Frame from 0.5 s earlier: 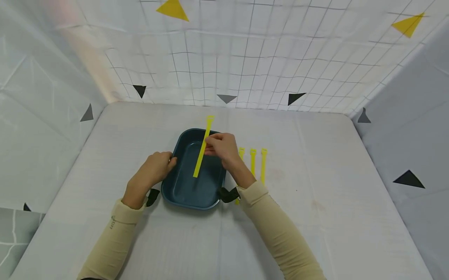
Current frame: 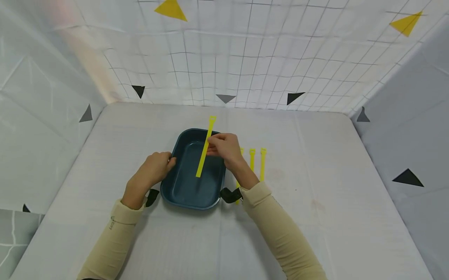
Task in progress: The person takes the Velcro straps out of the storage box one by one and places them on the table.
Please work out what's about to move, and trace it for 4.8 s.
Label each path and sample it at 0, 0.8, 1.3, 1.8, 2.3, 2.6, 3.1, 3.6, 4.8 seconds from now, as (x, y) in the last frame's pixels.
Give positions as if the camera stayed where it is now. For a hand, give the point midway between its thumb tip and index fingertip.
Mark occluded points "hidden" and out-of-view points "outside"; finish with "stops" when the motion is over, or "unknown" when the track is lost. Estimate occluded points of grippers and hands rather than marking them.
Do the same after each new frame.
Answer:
yellow Velcro strap: (206, 146) (213, 148) (217, 148) (223, 148) (230, 149) (235, 150) (242, 150) (244, 151) (263, 158)
right hand: (212, 139) (219, 141) (223, 140) (229, 140) (235, 142) (241, 143) (249, 143) (251, 144) (269, 151)

